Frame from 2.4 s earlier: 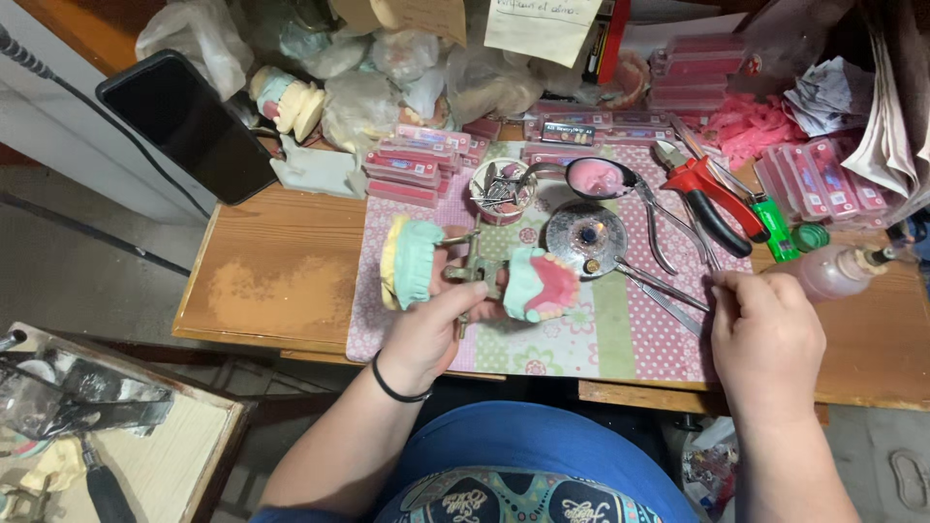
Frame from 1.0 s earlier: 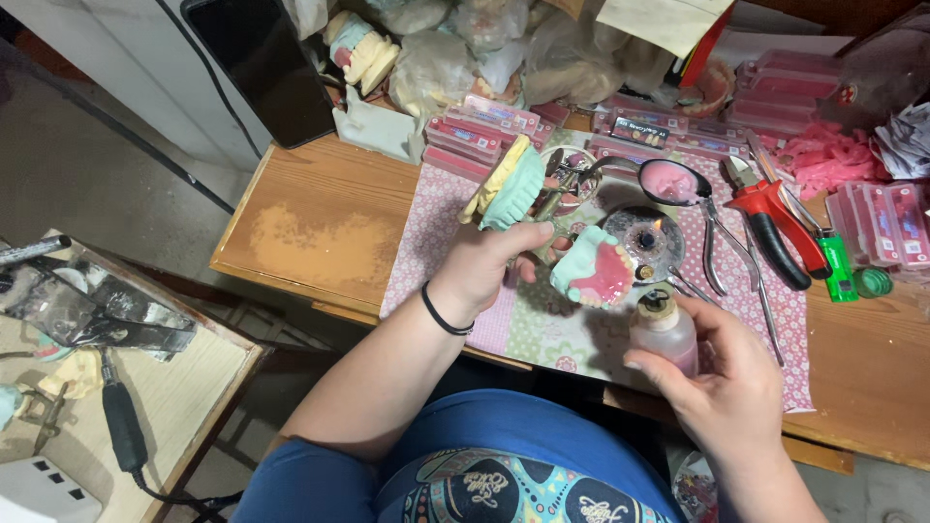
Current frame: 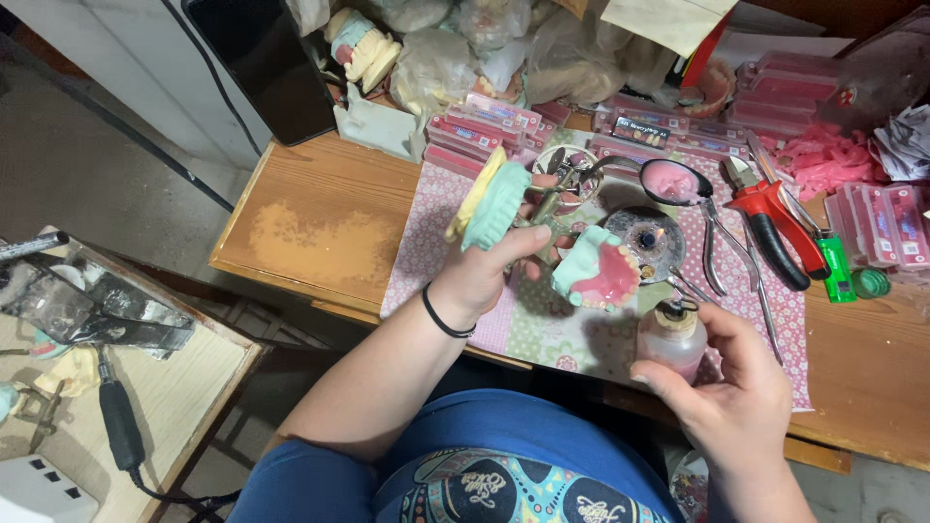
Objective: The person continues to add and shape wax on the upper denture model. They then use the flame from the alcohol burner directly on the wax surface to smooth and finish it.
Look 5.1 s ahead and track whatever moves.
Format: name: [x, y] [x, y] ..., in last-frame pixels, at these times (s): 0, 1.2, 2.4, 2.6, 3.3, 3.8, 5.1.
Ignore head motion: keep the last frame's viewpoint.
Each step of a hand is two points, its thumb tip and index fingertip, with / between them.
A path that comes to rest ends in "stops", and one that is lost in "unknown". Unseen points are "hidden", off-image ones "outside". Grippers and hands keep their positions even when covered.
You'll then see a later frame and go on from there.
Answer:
articulator with denture models: [543, 237] [536, 243] [502, 258] [507, 262] [520, 273] [512, 284] [528, 286]
plastic alcohol torch bottle: [671, 341] [643, 339] [893, 327] [899, 325] [840, 320] stops
thin metal wax carver: [761, 295] [761, 295] [761, 295] [761, 295] [761, 278] [843, 283] [684, 346]
left hand: [549, 231]/[549, 180] [539, 238]/[531, 183] [526, 275]/[514, 217] [530, 278]/[518, 218] [535, 303]/[516, 224] [502, 246]/[505, 228] [531, 308]/[526, 236]
right hand: [640, 371]/[699, 310] [612, 369]/[669, 310] [850, 326]/outside [863, 327]/[929, 317] [791, 309]/[794, 301] [797, 326]/[799, 273] [610, 321]/[639, 326]

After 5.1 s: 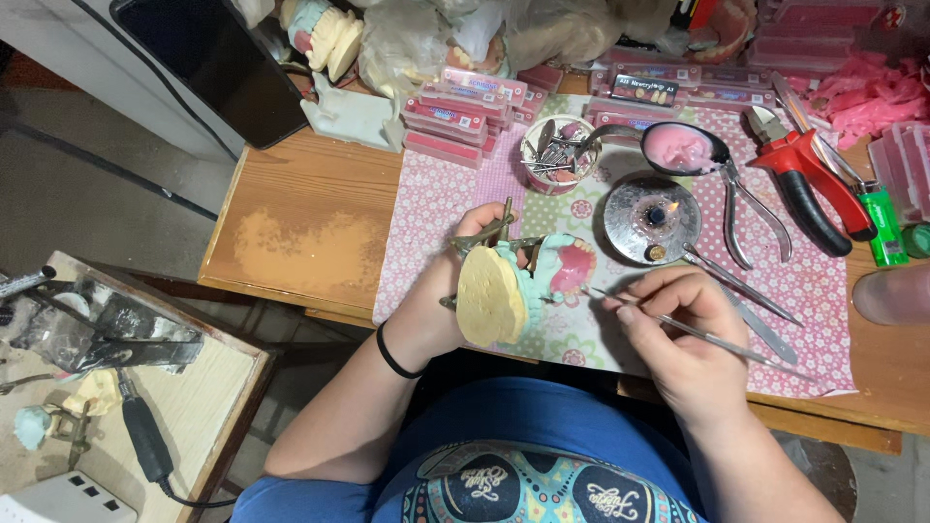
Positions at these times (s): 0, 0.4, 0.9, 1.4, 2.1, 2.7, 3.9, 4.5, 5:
thin metal wax carver: [700, 334] [696, 323] [691, 327] [695, 326] [691, 323] [693, 324] [680, 326] [683, 326] [690, 328]
right hand: [614, 310]/[648, 314] [610, 309]/[638, 307] [604, 316]/[634, 316] [610, 310]/[637, 312] [608, 310]/[638, 314] [609, 307]/[638, 311] [596, 317]/[627, 318] [607, 314]/[637, 316] [604, 316]/[634, 315]

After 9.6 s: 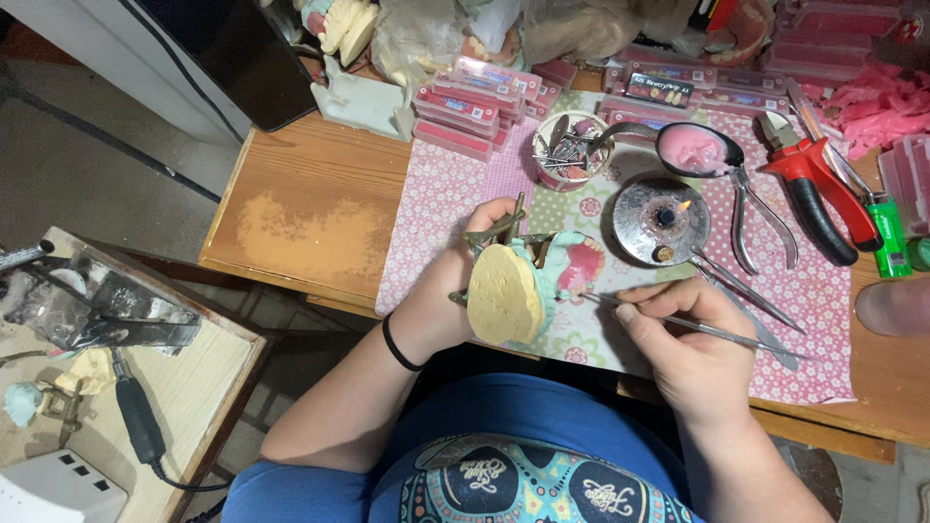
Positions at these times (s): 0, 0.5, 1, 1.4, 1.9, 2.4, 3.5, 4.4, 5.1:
articulator with denture models: [529, 278] [529, 278] [527, 275] [526, 270] [528, 269] [520, 253] [556, 242] [545, 245] [545, 241]
plastic alcohol torch bottle: [895, 308] [895, 308] [895, 308] [895, 308] [895, 308] [895, 308] outside [683, 343] [654, 353]
thin metal wax carver: [696, 327] [689, 326] [799, 314] outside outside [797, 265] [790, 269] stops
left hand: [522, 292]/[516, 213] [521, 296]/[516, 214] [527, 290]/[514, 207] [528, 297]/[510, 204] [526, 294]/[511, 205] [521, 260]/[504, 192] [560, 240]/[545, 166] [540, 234]/[535, 165] [542, 230]/[535, 168]
right hand: [615, 310]/[645, 315] [612, 311]/[641, 314] [697, 286]/[741, 293] [809, 147]/[843, 143] [823, 148]/[852, 147] [805, 292]/[817, 274] [907, 298]/outside [628, 361]/[693, 301] [600, 366]/[666, 307]

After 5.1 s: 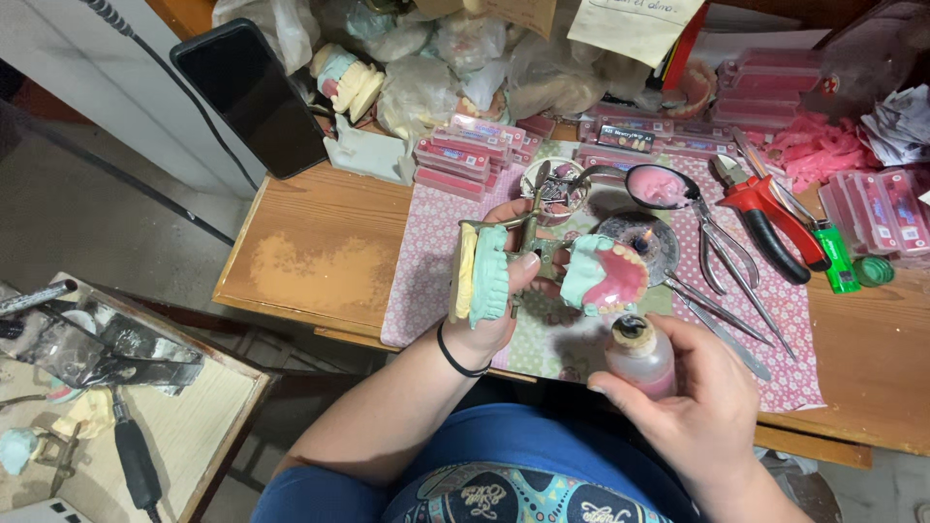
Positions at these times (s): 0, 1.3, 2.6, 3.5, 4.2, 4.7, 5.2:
articulator with denture models: [541, 269] [548, 272] [520, 229] [529, 240] [536, 241] stops
plastic alcohol torch bottle: [641, 359] [871, 310] [859, 319] stops
metal wax spatula: [718, 309] [718, 309] [745, 285] [736, 274] [762, 236] [749, 234] [747, 234]
left hand: [537, 258]/[529, 207] [539, 266]/[549, 231] [532, 259]/[527, 204] [523, 260]/[516, 222] [536, 250]/[513, 206] [534, 251]/[513, 208] [533, 251]/[516, 213]
right hand: [596, 380]/[649, 325] [833, 307]/[899, 298] [729, 271]/[719, 259] [759, 264]/[717, 259] [780, 224]/[757, 225] [762, 226]/[741, 222] [762, 226]/[742, 224]

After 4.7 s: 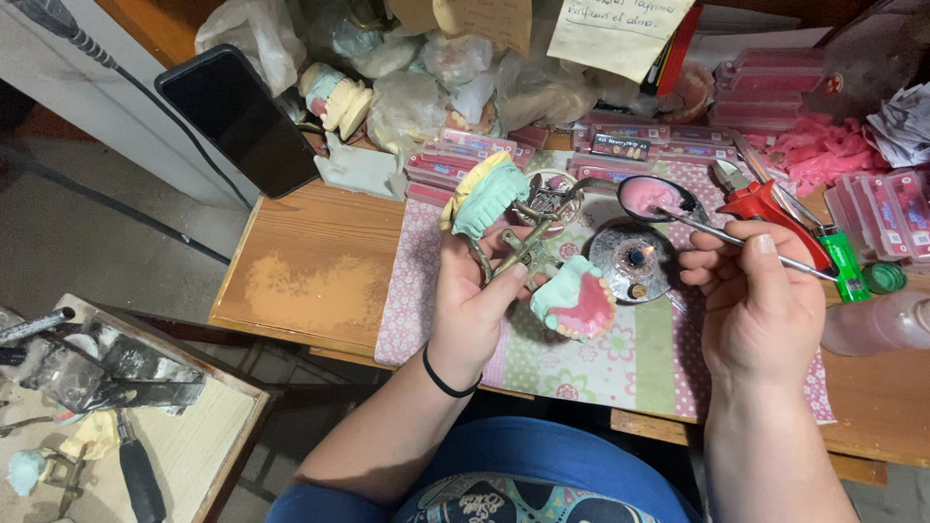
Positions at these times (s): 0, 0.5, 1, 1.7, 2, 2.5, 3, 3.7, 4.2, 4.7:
metal wax spatula: [744, 244] [742, 245] [739, 246] [729, 270] [726, 271] [688, 328] [685, 333] [692, 327] [683, 329] [759, 311]
right hand: [757, 236]/[736, 232] [757, 237]/[737, 234] [757, 240]/[733, 232] [747, 263]/[722, 260] [744, 265]/[721, 263] [699, 330]/[677, 322] [688, 336]/[671, 328] [695, 330]/[678, 322] [688, 332]/[668, 324] [767, 312]/[740, 302]

